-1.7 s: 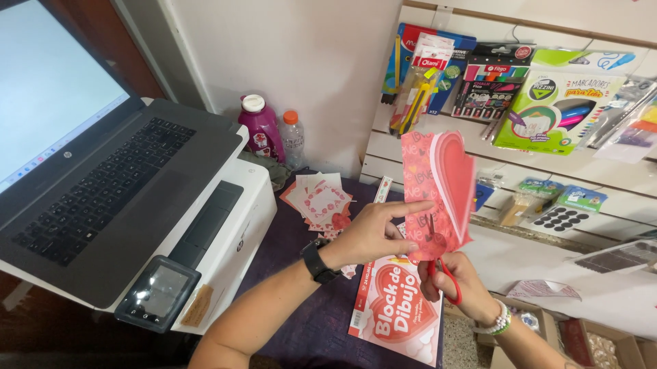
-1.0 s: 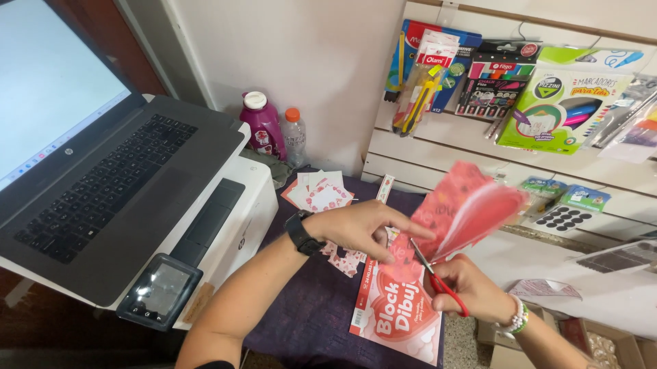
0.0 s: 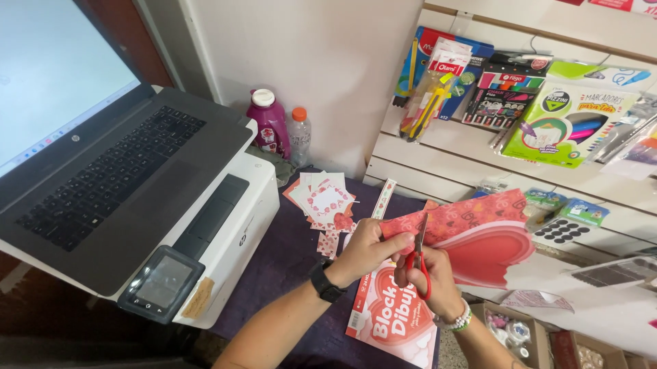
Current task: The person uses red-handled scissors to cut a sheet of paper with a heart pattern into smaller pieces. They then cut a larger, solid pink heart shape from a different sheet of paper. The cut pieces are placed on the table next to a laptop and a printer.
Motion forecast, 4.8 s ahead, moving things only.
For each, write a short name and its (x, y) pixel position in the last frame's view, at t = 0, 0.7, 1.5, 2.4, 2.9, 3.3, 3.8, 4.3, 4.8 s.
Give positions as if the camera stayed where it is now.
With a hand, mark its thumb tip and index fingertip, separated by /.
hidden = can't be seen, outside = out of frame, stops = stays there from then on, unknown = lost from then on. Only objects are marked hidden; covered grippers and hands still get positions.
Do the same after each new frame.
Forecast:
red-handled scissors: (418, 253) (419, 255) (426, 267) (432, 273) (438, 278) stops
patterned paper sheet with large pink heart: (467, 236) (470, 244) (459, 250) (455, 259) (454, 262) (452, 267) (447, 269) (394, 281) (390, 283)
small pink paper heart cutout: hidden hidden (399, 235) (408, 245) (410, 247) (409, 250) (408, 257) (412, 264) (414, 262)
left hand: (414, 235)/(397, 261) (411, 235)/(400, 253) (408, 236)/(404, 251) (418, 248)/(397, 259) (421, 252)/(408, 263) (421, 259)/(391, 250) (419, 269)/(408, 273) (423, 277)/(417, 284) (423, 274)/(424, 280)
right hand: (411, 272)/(396, 268) (415, 274)/(399, 276) (413, 286)/(421, 291) (420, 295)/(427, 299) (425, 302)/(446, 301) (427, 307)/(454, 302) (424, 312)/(453, 301) (424, 310)/(450, 306) (423, 301)/(443, 305)

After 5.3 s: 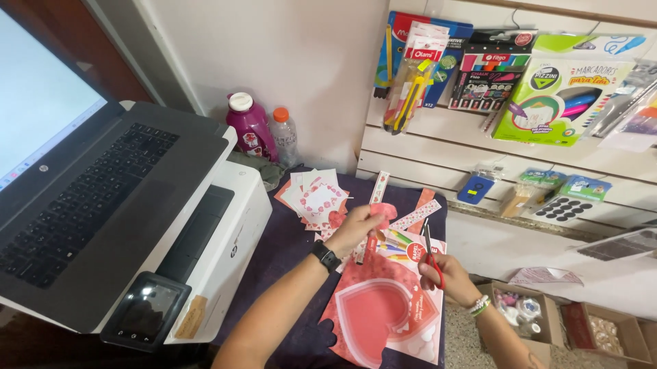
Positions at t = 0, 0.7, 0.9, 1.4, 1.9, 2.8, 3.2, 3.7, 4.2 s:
red-handled scissors: (431, 258) (447, 314) (448, 316) (411, 323) (412, 323) (451, 288) (482, 274) (493, 264) (510, 280)
patterned paper sheet with large pink heart: (376, 310) (376, 310) (376, 310) (376, 310) (380, 312) (388, 237) (407, 245) (419, 253) (406, 209)
small pink paper heart cutout: (383, 213) (350, 200) (350, 214) (349, 221) (349, 221) hidden hidden hidden hidden
left hand: (387, 209)/(388, 210) (347, 206)/(346, 205) (342, 218)/(342, 215) (338, 267)/(338, 257) (355, 296)/(350, 289) (357, 265)/(358, 266) (343, 251)/(341, 237) (353, 259)/(354, 215) (355, 252)/(367, 228)
right hand: (417, 265)/(421, 276) (436, 305)/(434, 326) (436, 307)/(432, 327) (402, 323)/(398, 319) (400, 319)/(397, 319) (432, 284)/(442, 267) (469, 274)/(472, 254) (480, 263)/(479, 248) (479, 266)/(497, 248)

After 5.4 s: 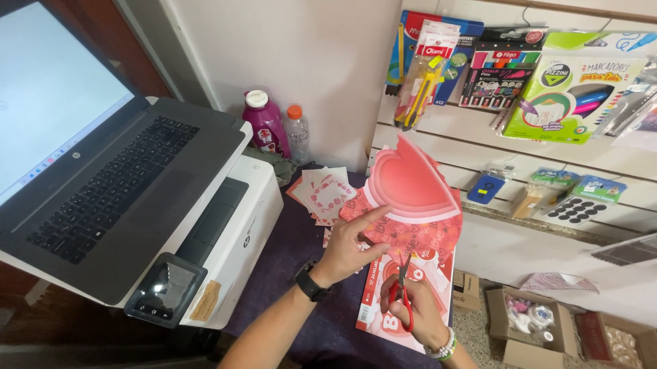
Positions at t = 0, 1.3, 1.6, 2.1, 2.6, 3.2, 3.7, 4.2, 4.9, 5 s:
red-handled scissors: (401, 288) (407, 284) (409, 280) (415, 284) (414, 287) (405, 281) (400, 271) (400, 268) (403, 274) (402, 274)
patterned paper sheet with large pink heart: (406, 195) (410, 192) (413, 191) (417, 199) (434, 219) (458, 202) (448, 191) (447, 191) (441, 233) (439, 223)
left hand: (387, 243)/(390, 207) (392, 243)/(391, 203) (394, 244)/(392, 202) (392, 244)/(398, 200) (391, 249)/(408, 213) (376, 247)/(407, 210) (385, 245)/(408, 205) (387, 247)/(410, 208) (377, 253)/(408, 222) (381, 248)/(404, 224)
right hand: (392, 304)/(383, 307) (399, 298)/(393, 305) (403, 299)/(396, 303) (408, 309)/(418, 310) (411, 316)/(422, 309) (399, 304)/(405, 306) (394, 291)/(398, 311) (389, 285)/(394, 307) (397, 292)/(387, 286) (396, 296)/(399, 305)

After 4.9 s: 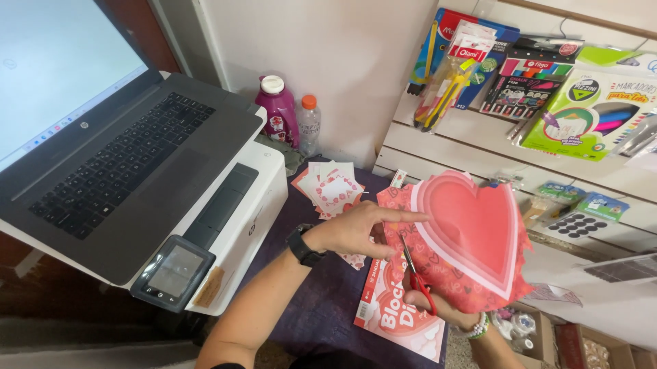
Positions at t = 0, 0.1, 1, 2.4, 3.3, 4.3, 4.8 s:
patterned paper sheet with large pink heart: (461, 236) (458, 225) (455, 245) (432, 220) (434, 217) (440, 233) (464, 251)
narrow pink patterned paper scrap: hidden hidden (399, 284) (412, 267) (416, 260) (403, 280) (393, 286)
left hand: (394, 250)/(430, 222) (397, 245)/(424, 223) (405, 274)/(436, 235) (412, 250)/(429, 206) (414, 248)/(428, 204) (405, 248)/(429, 226) (398, 254)/(424, 238)
right hand: (407, 290)/(395, 283) (409, 294)/(408, 303) (432, 299)/(427, 313) (414, 286)/(412, 304) (413, 276)/(404, 299) (407, 293)/(426, 300) (400, 303)/(411, 304)

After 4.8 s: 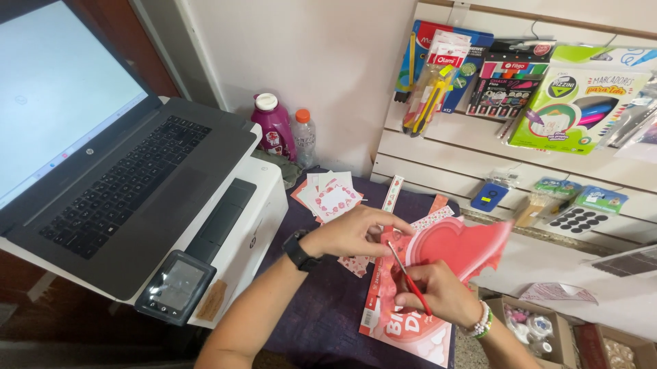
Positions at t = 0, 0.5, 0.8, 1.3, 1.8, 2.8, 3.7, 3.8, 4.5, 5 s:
red-handled scissors: (407, 275) (397, 276) (395, 273) (395, 270) (395, 265) (415, 292) (451, 262) (455, 262) (475, 263) (415, 288)
patterned paper sheet with large pink heart: (452, 248) (433, 241) (458, 240) (459, 234) (441, 222) (372, 203) (395, 225) (407, 222) (422, 210) (399, 182)
narrow pink patterned paper scrap: (387, 287) hidden hidden hidden hidden (345, 245) stops
left hand: (390, 254)/(413, 237) (385, 265)/(411, 251) (387, 259)/(414, 247) (386, 254)/(416, 241) (386, 249)/(417, 233) (356, 208)/(360, 199) (333, 210)/(342, 199) (350, 226)/(354, 212) (376, 246)/(374, 216) (367, 232)/(381, 204)
right hand: (393, 302)/(407, 304) (386, 301)/(411, 303) (385, 292)/(395, 306) (381, 280)/(386, 296) (378, 276)/(389, 299) (401, 296)/(396, 296) (424, 261)/(437, 250) (427, 260)/(441, 250) (443, 261)/(462, 252) (399, 298)/(395, 299)

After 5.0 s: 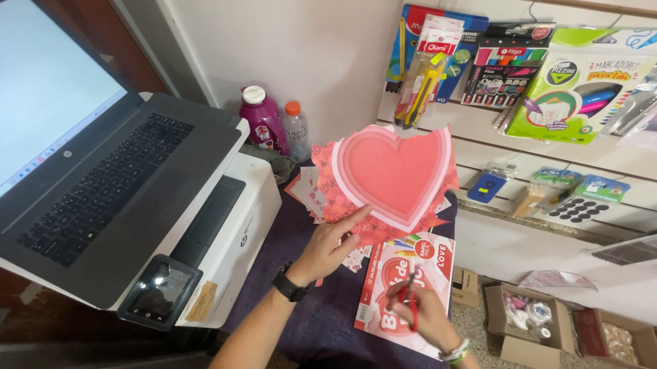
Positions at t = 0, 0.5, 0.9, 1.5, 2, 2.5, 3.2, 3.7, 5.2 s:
red-handled scissors: (408, 290) (382, 289) (386, 287) (385, 284) (389, 282) (390, 279) (393, 275) (397, 294) (400, 282)
patterned paper sheet with large pink heart: (389, 182) (397, 194) (395, 199) (393, 198) (406, 201) (422, 209) (436, 209) (407, 199) (418, 202)
left hand: (356, 235)/(370, 206) (369, 257)/(384, 217) (375, 263)/(388, 220) (373, 261)/(388, 218) (379, 265)/(391, 218) (388, 268)/(396, 220) (390, 270)/(398, 221) (378, 239)/(378, 202) (387, 249)/(383, 205)
right hand: (391, 301)/(388, 301) (372, 312)/(373, 310) (372, 310)/(376, 307) (369, 303)/(386, 311) (371, 299)/(384, 308) (374, 296)/(385, 305) (376, 291)/(385, 302) (383, 315)/(385, 317) (385, 297)/(387, 305)

